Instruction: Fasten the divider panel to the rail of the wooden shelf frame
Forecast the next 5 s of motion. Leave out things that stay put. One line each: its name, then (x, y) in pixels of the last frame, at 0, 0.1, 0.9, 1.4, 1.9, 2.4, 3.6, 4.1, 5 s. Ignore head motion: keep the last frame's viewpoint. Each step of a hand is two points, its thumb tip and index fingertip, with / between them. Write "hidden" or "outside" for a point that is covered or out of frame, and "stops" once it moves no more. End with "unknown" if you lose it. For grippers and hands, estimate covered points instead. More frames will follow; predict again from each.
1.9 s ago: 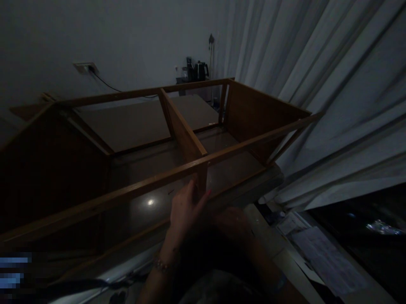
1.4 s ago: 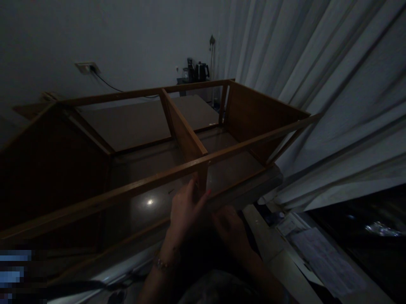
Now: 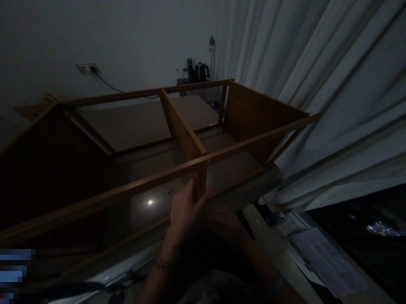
left hand: (208, 190)/(199, 190) (208, 191)/(199, 189) (208, 191)/(199, 188) (208, 190)/(200, 186) (208, 191)/(199, 188) (208, 191)/(200, 187) (209, 191)/(200, 180) (208, 191)/(200, 182) (208, 191)/(200, 184)
right hand: (209, 225)/(205, 221) (208, 225)/(205, 221) (217, 217)/(211, 213) (214, 218)/(218, 224) (215, 215)/(213, 226) (214, 219)/(208, 220) (211, 222)/(207, 220) (210, 223)/(206, 222) (218, 215)/(213, 207)

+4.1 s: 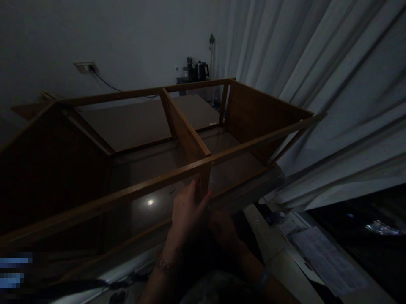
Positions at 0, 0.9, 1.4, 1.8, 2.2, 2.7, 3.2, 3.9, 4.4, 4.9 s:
right hand: (211, 224)/(207, 223) (220, 216)/(215, 208) (216, 221)/(213, 216) (213, 220)/(216, 222) (212, 221)/(214, 222) (211, 219)/(213, 224) (214, 217)/(213, 223) (210, 220)/(207, 219) (209, 225)/(206, 223) (213, 221)/(206, 214)

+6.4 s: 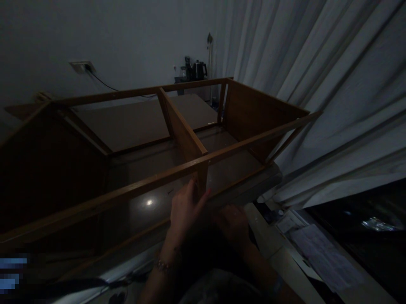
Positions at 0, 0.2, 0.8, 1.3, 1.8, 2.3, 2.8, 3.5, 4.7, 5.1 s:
right hand: (215, 215)/(217, 216) (214, 216)/(216, 223) (211, 217)/(211, 210) (209, 224)/(208, 217) (208, 222)/(204, 219) (216, 217)/(208, 210) (220, 222)/(214, 219) (210, 215)/(212, 217) (206, 221)/(203, 218) (212, 220)/(205, 215)

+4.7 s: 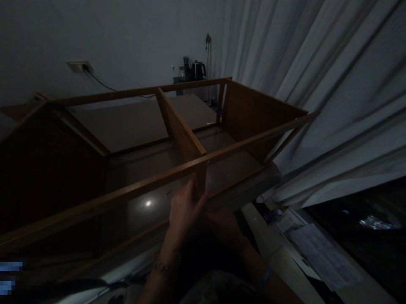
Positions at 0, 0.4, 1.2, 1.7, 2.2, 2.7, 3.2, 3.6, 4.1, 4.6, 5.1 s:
right hand: (205, 222)/(202, 219) (211, 221)/(204, 216) (209, 212)/(208, 228) (208, 215)/(211, 228) (210, 219)/(210, 224) (211, 213)/(207, 228) (210, 214)/(211, 217) (211, 220)/(206, 213) (211, 222)/(203, 218) (210, 223)/(203, 222) (212, 220)/(209, 217)

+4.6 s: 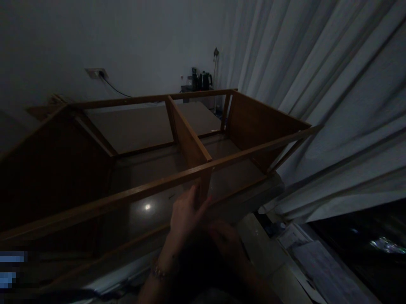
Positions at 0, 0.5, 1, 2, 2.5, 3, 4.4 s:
small metal hex key: (203, 225) (207, 223) (209, 223) (213, 225) (211, 224) stops
right hand: (210, 231)/(203, 230) (212, 229)/(210, 224) (214, 229)/(212, 226) (220, 225)/(216, 228) (218, 225)/(216, 230) (216, 226)/(215, 232) (211, 227)/(214, 230)

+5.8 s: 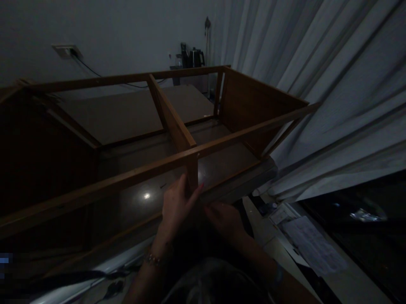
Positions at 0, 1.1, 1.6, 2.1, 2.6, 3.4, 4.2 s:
right hand: (205, 208)/(207, 215) (206, 212)/(200, 200) (204, 214)/(194, 211) (201, 217)/(199, 212) (209, 219)/(199, 217) (205, 212)/(203, 208) (207, 212)/(205, 207)

